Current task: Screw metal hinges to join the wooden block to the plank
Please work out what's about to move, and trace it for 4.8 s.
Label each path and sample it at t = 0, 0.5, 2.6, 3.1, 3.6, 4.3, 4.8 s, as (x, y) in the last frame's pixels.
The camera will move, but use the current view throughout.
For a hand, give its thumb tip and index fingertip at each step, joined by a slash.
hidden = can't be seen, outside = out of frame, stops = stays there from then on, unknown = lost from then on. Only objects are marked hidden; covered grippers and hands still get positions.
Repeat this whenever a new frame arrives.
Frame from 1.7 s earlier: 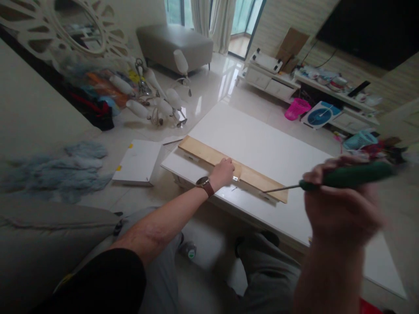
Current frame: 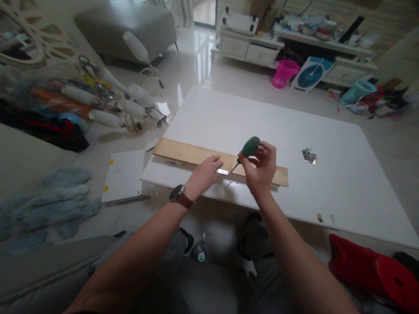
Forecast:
left hand: (218, 172)/(224, 168) (221, 174)/(223, 172) (235, 164)/(237, 165) (235, 165)/(237, 168) (236, 166)/(238, 168) (217, 170)/(223, 169) (218, 167)/(224, 170)

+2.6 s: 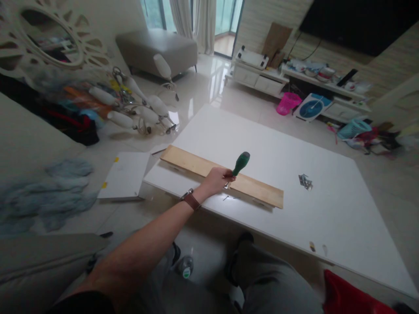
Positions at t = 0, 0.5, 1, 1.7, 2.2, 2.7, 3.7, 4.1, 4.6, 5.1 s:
left hand: (234, 179)/(236, 181) (235, 181)/(235, 183) (235, 181)/(237, 184) (217, 183)/(222, 183) (218, 180)/(223, 184) (218, 180)/(224, 184) (216, 180)/(224, 183) (215, 180)/(225, 183) (213, 182)/(224, 183) (212, 183)/(225, 182)

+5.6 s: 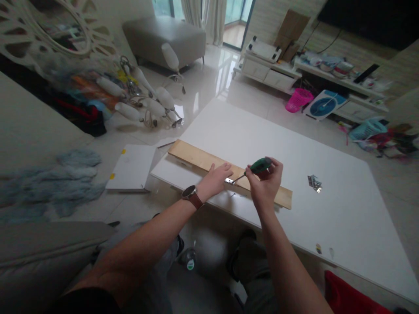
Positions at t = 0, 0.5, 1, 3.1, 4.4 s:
left hand: (220, 180)/(233, 179) (219, 181)/(233, 179) (227, 185)/(235, 178) (240, 178)/(243, 178) (237, 178)/(242, 180)
right hand: (247, 169)/(264, 160) (248, 168)/(265, 158) (247, 168)/(265, 159) (290, 161)/(301, 153) (239, 172)/(249, 164)

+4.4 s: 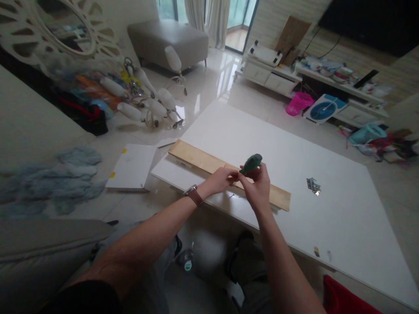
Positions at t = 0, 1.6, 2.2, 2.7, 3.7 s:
green-handled screwdriver: (249, 167) (250, 167) (253, 172) (255, 172) (258, 174)
right hand: (238, 173)/(247, 166) (197, 195)/(200, 182) (191, 198)/(195, 183) (193, 199)/(196, 187) (196, 199)/(196, 192)

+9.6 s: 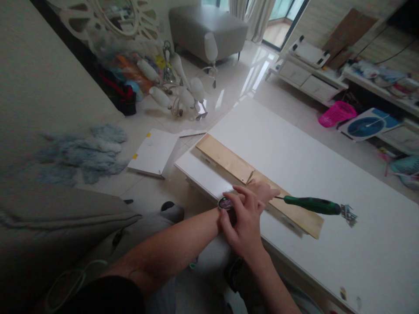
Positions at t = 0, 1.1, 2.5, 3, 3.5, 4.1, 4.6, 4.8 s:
green-handled screwdriver: (304, 203) (303, 204) (290, 185) (284, 182) (281, 183) (286, 182) (283, 181) (282, 179)
left hand: (270, 197)/(272, 196) (265, 199)/(270, 199) (266, 191)/(268, 196) (266, 190)/(268, 194) (265, 190)/(267, 193) (265, 191)/(269, 193) (266, 191)/(269, 195) (263, 189)/(268, 194)
right hand: (225, 209)/(223, 197) (225, 208)/(230, 199) (288, 189)/(299, 181) (276, 185)/(290, 180) (271, 185)/(280, 185) (273, 185)/(282, 183) stops

